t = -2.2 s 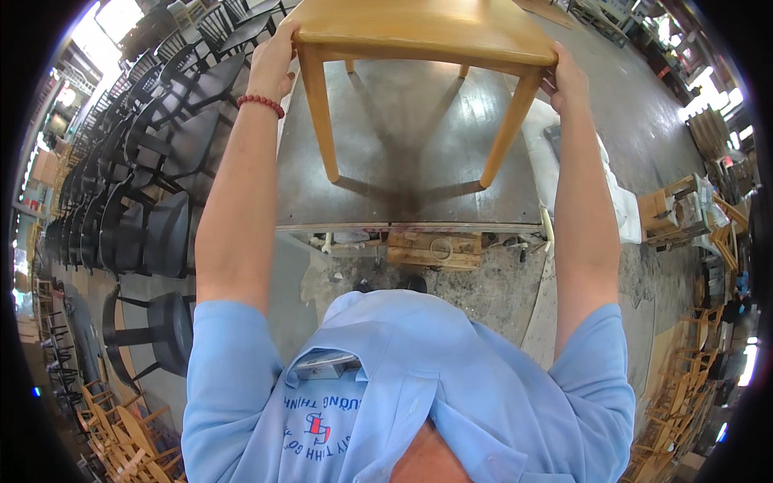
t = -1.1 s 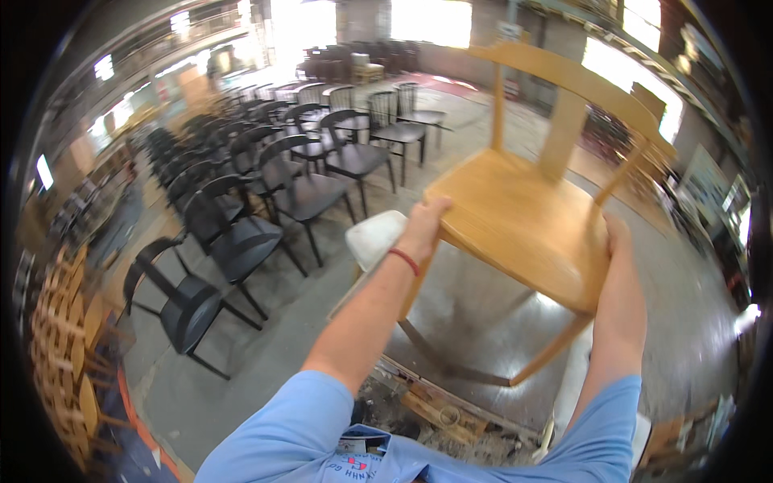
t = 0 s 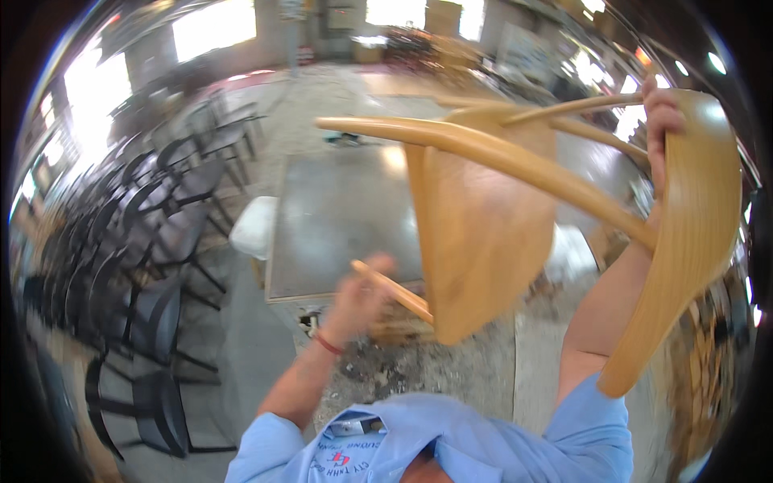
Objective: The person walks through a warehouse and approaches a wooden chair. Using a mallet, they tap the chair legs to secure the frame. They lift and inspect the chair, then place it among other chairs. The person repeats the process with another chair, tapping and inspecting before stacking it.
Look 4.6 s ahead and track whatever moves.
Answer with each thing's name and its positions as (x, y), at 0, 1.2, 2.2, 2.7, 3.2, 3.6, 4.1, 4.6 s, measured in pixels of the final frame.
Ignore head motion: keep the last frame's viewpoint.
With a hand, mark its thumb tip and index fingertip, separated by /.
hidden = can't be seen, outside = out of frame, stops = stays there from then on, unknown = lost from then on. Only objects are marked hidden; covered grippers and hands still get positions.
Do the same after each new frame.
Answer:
light wooden chair: (495, 211) (604, 263) (582, 236) (576, 232) stops
white-handled scraper tool: (500, 273) (500, 273) (500, 273) (500, 273) (484, 277) (566, 237) (636, 232) (630, 228)
left hand: (386, 281)/(389, 260) (685, 178)/(683, 179) (596, 249)/(595, 243) (596, 251)/(593, 244) (485, 286)/(474, 292) (561, 240)/(555, 246) (611, 247)/(605, 241) (608, 253)/(605, 249)
right hand: (699, 107)/(669, 74) (637, 355)/(629, 355) (610, 322)/(607, 325) (596, 286)/(592, 287) (584, 308)/(582, 311) (578, 246)/(575, 233) (624, 238)/(624, 235) (617, 239)/(618, 237)

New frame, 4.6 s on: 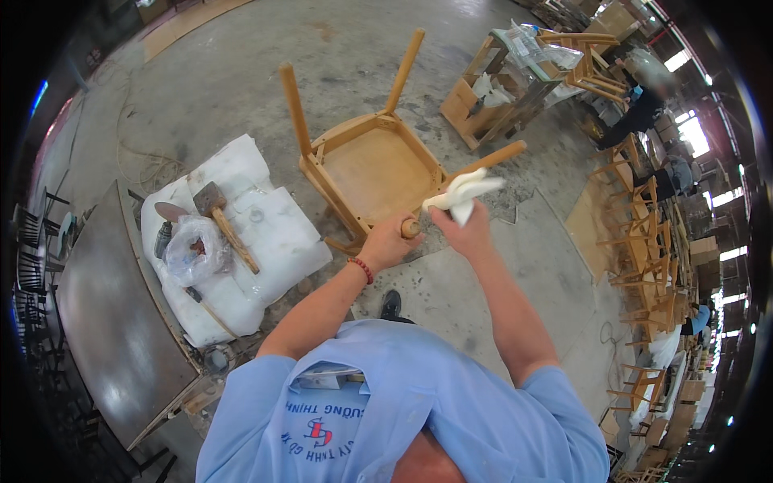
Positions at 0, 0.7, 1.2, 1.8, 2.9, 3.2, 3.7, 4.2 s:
white-handled scraper tool: (460, 194) (461, 210) (551, 157) (552, 133) (429, 7) (432, 6) (412, 1) (263, 25)
left hand: (419, 239)/(413, 224) (418, 241)/(412, 227) (406, 241)/(400, 233) (392, 248)/(387, 240) (402, 260)/(391, 252) (400, 262)/(390, 254) (401, 257)/(392, 248) (407, 246)/(399, 240)
right hand: (424, 224)/(430, 210) (430, 228)/(435, 217) (522, 155)/(524, 158) (527, 137)/(526, 141) (410, 15)/(415, 15) (415, 18)/(419, 18) (393, 16)/(396, 15) (255, 54)/(257, 49)

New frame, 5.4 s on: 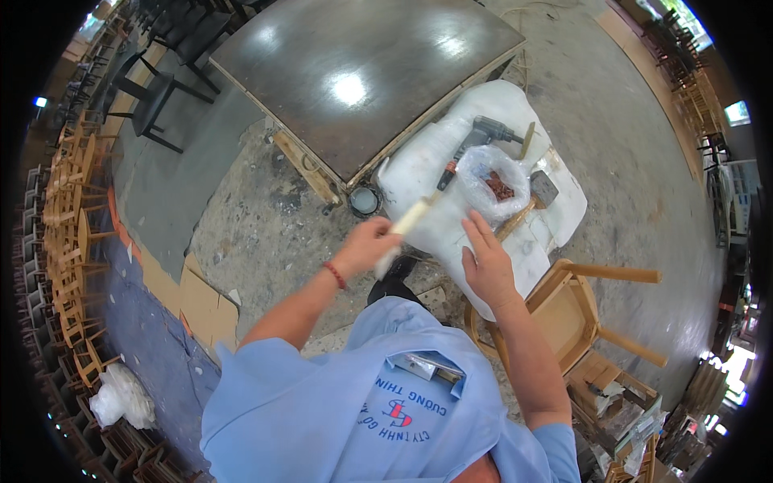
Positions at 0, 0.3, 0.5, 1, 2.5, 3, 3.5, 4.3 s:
white-handled scraper tool: (403, 229) (353, 194) (355, 191) (351, 200) stops
wooden-handled mallet: (525, 209) (525, 209) (525, 209) (529, 213) (596, 334) (610, 438) (564, 475) (560, 475)
left hand: (399, 237)/(394, 234) (350, 206)/(341, 201) (354, 202)/(342, 197) (467, 186)/(466, 182) (492, 167)/(481, 163) (574, 294)/(570, 298) (541, 466)/(539, 466) (540, 456)/(535, 457)
right hand: (471, 250)/(470, 221) (501, 250)/(508, 237) (501, 244)/(511, 237) (505, 234)/(507, 235) (523, 363)/(527, 352) (555, 439)/(557, 436) (532, 473)/(542, 471) (527, 475)/(532, 470)

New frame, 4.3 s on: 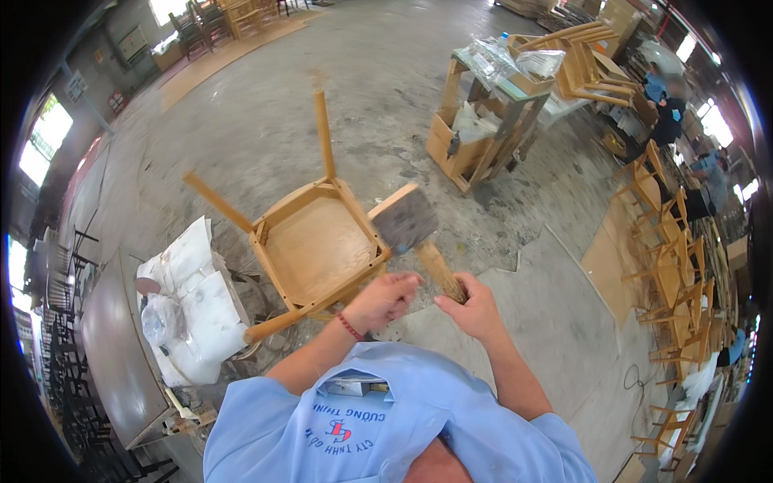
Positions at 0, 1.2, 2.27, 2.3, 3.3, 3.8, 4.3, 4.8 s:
wooden-handled mallet: (425, 248) (470, 251) (544, 174) (584, 165) (400, 119) (356, 85) (349, 85) (356, 79)
left hand: (413, 276)/(416, 283) (420, 214)/(428, 214) (401, 226)/(400, 217) (406, 234)/(403, 224) (392, 187)/(392, 183) (360, 139)/(362, 134) (312, 91)/(317, 91) (321, 92)/(330, 95)
right hand: (444, 296)/(445, 283) (473, 308)/(479, 279) (535, 271)/(538, 241) (557, 266)/(556, 234) (402, 174)/(409, 169) (360, 124)/(367, 127) (356, 110)/(363, 121) (372, 109)/(375, 118)

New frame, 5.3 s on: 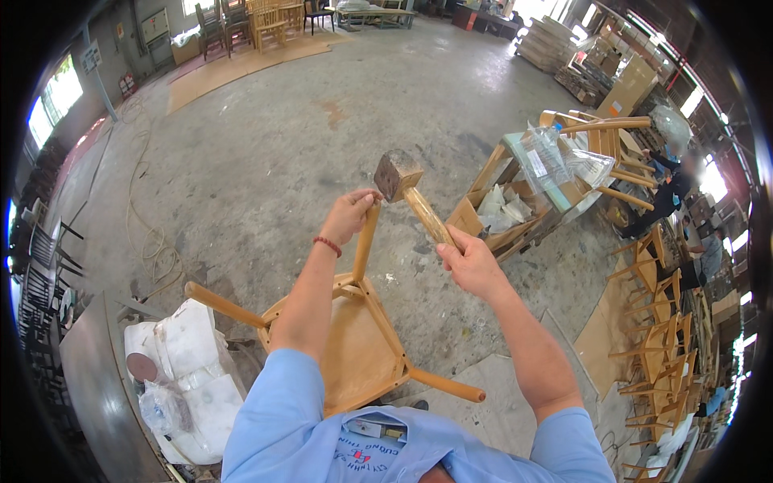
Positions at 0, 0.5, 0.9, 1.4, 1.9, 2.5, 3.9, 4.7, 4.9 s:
wooden-handled mallet: (418, 203) (446, 97) (447, 230) (497, 274) (448, 355) (203, 331) (211, 300) (67, 220) (270, 341)
left hand: (372, 195)/(380, 198) (367, 198)/(376, 196) (360, 212)/(367, 211) (358, 278)/(363, 277) (436, 427)/(436, 411) (229, 397)/(232, 383) (203, 266)/(213, 260) (215, 283)/(219, 268) (221, 283)/(223, 267)
right hand: (441, 245)/(435, 236) (480, 178)/(481, 154) (480, 265)/(475, 258) (505, 336)/(495, 318) (423, 424)/(433, 409) (237, 386)/(240, 376) (236, 343)/(247, 338) (130, 339)/(129, 270) (298, 376)/(302, 355)

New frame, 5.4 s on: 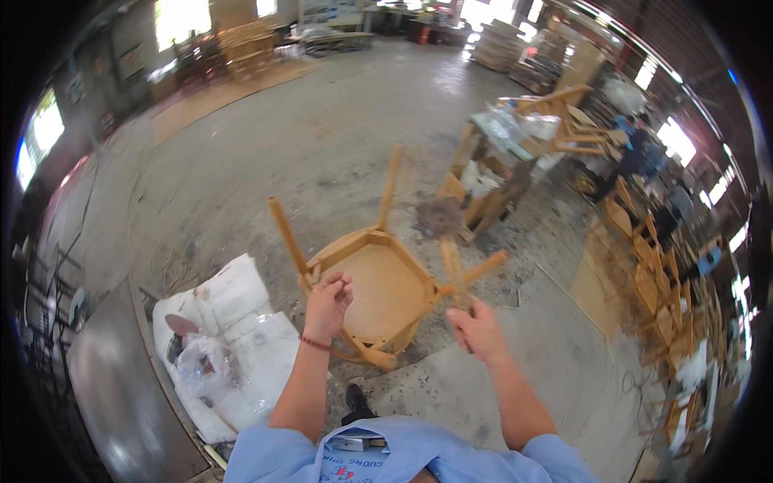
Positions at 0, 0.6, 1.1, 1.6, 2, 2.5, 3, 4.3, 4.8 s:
wooden-handled mallet: (449, 250) (514, 348) (455, 374) (461, 380) (447, 387) (437, 392) (436, 396) (231, 343) (237, 344)
left hand: (339, 282)/(342, 275) (449, 399)/(452, 388) (389, 372)/(388, 363) (380, 343)/(390, 339) (380, 345)/(390, 342) (382, 348)/(390, 343) (390, 354)/(382, 339) (206, 364)/(202, 360) (384, 368)/(387, 347)
right hand: (451, 312)/(449, 305) (469, 392)/(474, 381) (442, 396)/(445, 395) (458, 407)/(460, 407) (458, 413)/(456, 410) (465, 411)/(468, 382) (479, 409)/(479, 385) (260, 370)/(262, 366) (447, 436)/(448, 440)

